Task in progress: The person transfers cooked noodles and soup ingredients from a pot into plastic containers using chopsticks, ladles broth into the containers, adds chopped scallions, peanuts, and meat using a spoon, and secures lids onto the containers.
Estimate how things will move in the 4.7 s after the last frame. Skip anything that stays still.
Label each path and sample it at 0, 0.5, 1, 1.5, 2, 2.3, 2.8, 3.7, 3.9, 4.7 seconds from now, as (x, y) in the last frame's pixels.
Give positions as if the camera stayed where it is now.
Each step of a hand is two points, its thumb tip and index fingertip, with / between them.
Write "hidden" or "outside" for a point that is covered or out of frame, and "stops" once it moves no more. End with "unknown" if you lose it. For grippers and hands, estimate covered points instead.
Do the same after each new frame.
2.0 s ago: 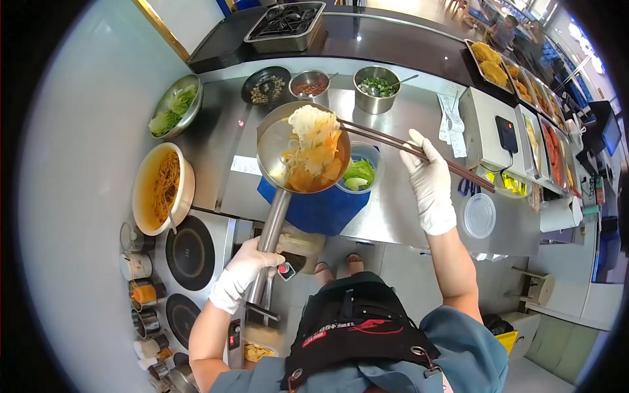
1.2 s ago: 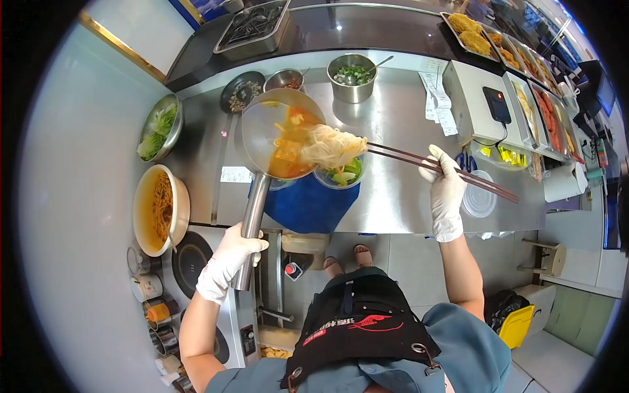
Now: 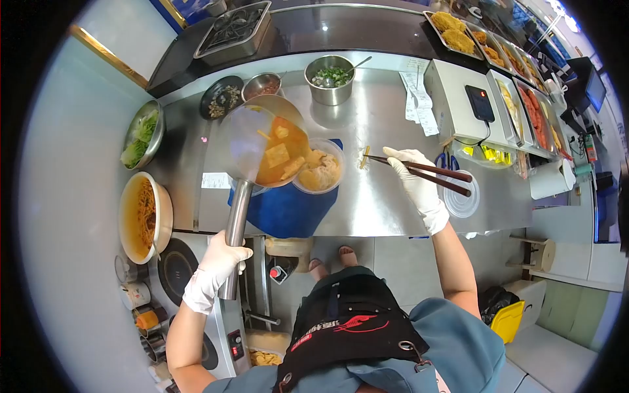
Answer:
long-handled steel saucepan: (263, 142) (264, 142) (262, 143) (265, 142) (267, 142) (270, 143) (283, 142) (285, 143) (216, 202) (186, 351)
pair of long brown chopsticks: (418, 171) (361, 145) (371, 150) (385, 157) (391, 160) (388, 159) (393, 162) (421, 193) (419, 157) outside
left hand: (252, 252)/(243, 244) (250, 251)/(242, 240) (253, 251)/(244, 243) (258, 250)/(247, 242) (255, 249)/(242, 238) (253, 250)/(236, 238) (252, 248)/(237, 234) (270, 259)/(258, 249) (259, 326)/(259, 314) (217, 378)/(221, 373)
right hand: (393, 163)/(390, 153) (326, 137)/(316, 117) (336, 146)/(329, 135) (354, 151)/(347, 140) (354, 156)/(345, 144) (351, 156)/(343, 144) (359, 159)/(351, 146) (402, 190)/(395, 179) (444, 152)/(426, 143) outside

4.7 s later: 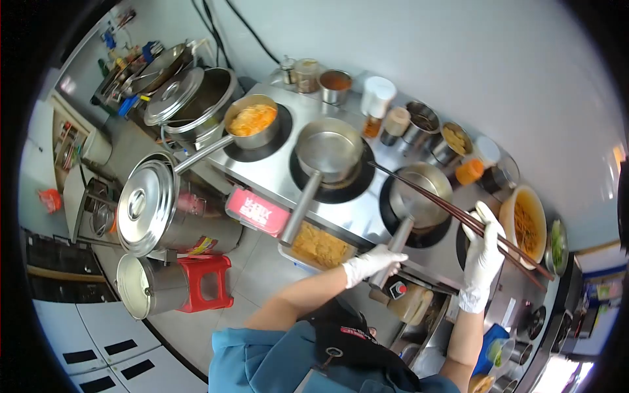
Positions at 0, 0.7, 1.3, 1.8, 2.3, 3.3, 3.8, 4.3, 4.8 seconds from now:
long-handled steel saucepan: (252, 122) (252, 121) (276, 110) (408, 193) (484, 312) (501, 346) (517, 327) (525, 316) (524, 318)
pair of long brown chopsticks: (464, 217) (400, 149) (384, 113) (538, 299) (537, 384) (498, 391) (515, 392) outside outside
bunch of white noodles: (253, 120) (243, 107) (270, 95) (444, 225) (509, 349) (522, 343) (534, 343) (534, 352) (518, 357)
left hand: (406, 257)/(402, 259) (236, 168)/(236, 170) (240, 198)/(243, 192) (326, 309)/(332, 291) (423, 388)/(427, 377) (486, 366)/(488, 359) (503, 356)/(505, 349) (512, 349)/(515, 342) (511, 351)/(515, 345)
right hand: (494, 225)/(483, 208) (423, 142)/(416, 138) (356, 101)/(348, 88) (527, 286)/(524, 272) (534, 376)/(531, 372) outside/(504, 387) outside/(522, 387) outside outside

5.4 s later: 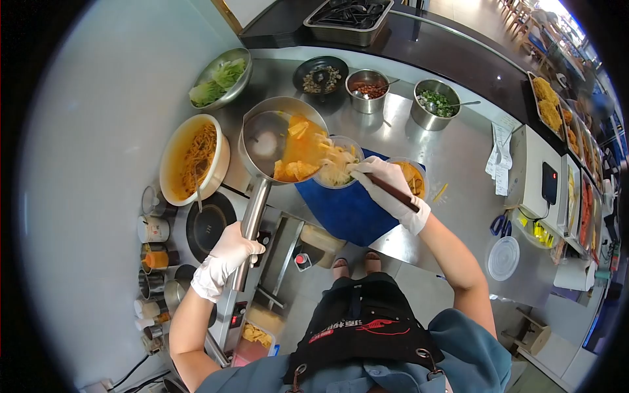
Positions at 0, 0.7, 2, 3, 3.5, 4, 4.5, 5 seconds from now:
long-handled steel saucepan: (284, 141) (294, 138) (304, 136) (298, 136) (297, 137) (304, 137) (310, 136) (321, 137)
pair of long brown chopsticks: (381, 184) (438, 164) (408, 162) (402, 136) (404, 142) (412, 146) (409, 147) (406, 155)
left hand: (263, 249)/(257, 241) (266, 246)/(258, 235) (271, 245)/(265, 234) (265, 245)/(254, 230) (262, 244)/(252, 231) (264, 239)/(250, 221) (261, 238)/(249, 220) (261, 234)/(254, 217)
right hand: (357, 176)/(355, 172) (392, 150)/(390, 144) (370, 164)/(364, 158) (370, 129)/(365, 122) (370, 136)/(365, 126) (379, 143)/(374, 133) (376, 144)/(371, 134) (375, 155)/(369, 146)

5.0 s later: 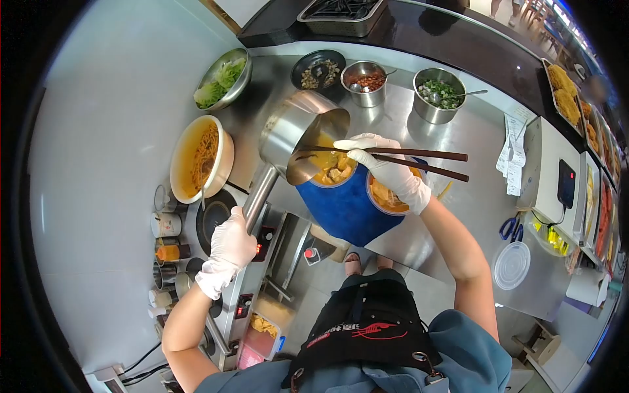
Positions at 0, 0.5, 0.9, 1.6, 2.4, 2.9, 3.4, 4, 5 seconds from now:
long-handled steel saucepan: (303, 138) (306, 136) (309, 131) (308, 129) (234, 178) (149, 331) (185, 375) (190, 376) (192, 377)
pair of long brown chopsticks: (385, 155) (397, 171) (413, 183) (418, 166) (425, 154) (207, 215) (196, 291) hidden hidden
long steel ladle: hidden hidden hidden hidden hidden hidden hidden outside (197, 390)
left hand: (246, 235)/(239, 219) (244, 236)/(241, 223) (242, 233)/(239, 223) (242, 237)/(237, 225) (230, 301)/(239, 288) (188, 384)/(188, 375) (205, 390)/(206, 387) (207, 385)/(209, 385) outside
right hand: (351, 156)/(343, 147) (364, 166)/(355, 157) (382, 184)/(376, 177) (381, 168)/(376, 164) (390, 151)/(380, 150) (191, 231)/(193, 220) (192, 299)/(187, 301) (169, 368)/(164, 370) (198, 386)/(199, 388)

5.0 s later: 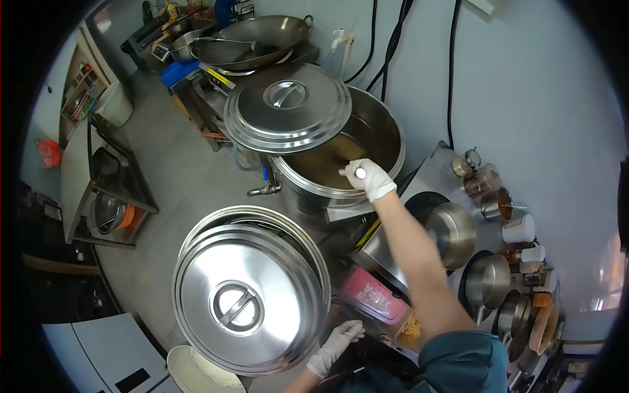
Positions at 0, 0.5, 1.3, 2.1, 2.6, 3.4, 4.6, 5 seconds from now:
long-handled steel saucepan: (448, 236) (448, 236) (448, 236) (486, 267) (520, 374) outside outside outside
long steel ladle: (354, 167) (371, 163) (425, 190) outside hidden hidden hidden hidden
left hand: (360, 327)/(362, 324) (365, 319)/(369, 318) (420, 320)/(421, 324) (456, 343)/(450, 343) outside outside stops
right hand: (349, 163)/(347, 164) (382, 191)/(385, 194) (442, 210)/(427, 218) outside unknown

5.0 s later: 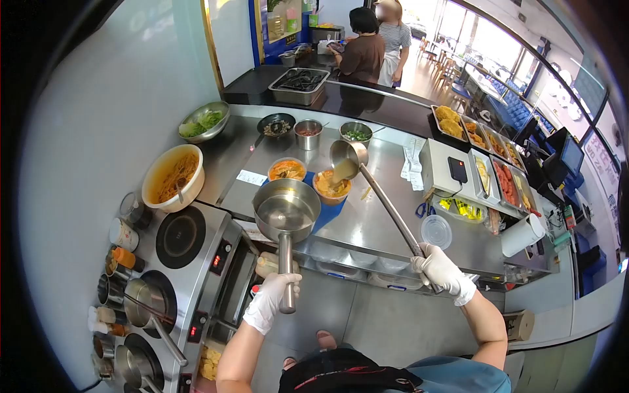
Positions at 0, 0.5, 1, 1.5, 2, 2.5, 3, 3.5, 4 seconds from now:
long-handled steel saucepan: (287, 209) (291, 207) (291, 209) (122, 317) hidden hidden hidden hidden hidden
long steel ladle: (385, 204) (385, 204) (394, 214) (219, 297) hidden hidden hidden hidden hidden
left hand: (299, 278)/(297, 279) (302, 274)/(298, 275) (302, 274)/(298, 276) (206, 353)/(208, 352) outside outside outside outside (403, 293)/(402, 287)
right hand: (413, 260)/(412, 258) (416, 266)/(415, 251) (446, 275)/(425, 270) (373, 357)/(337, 348) outside unknown

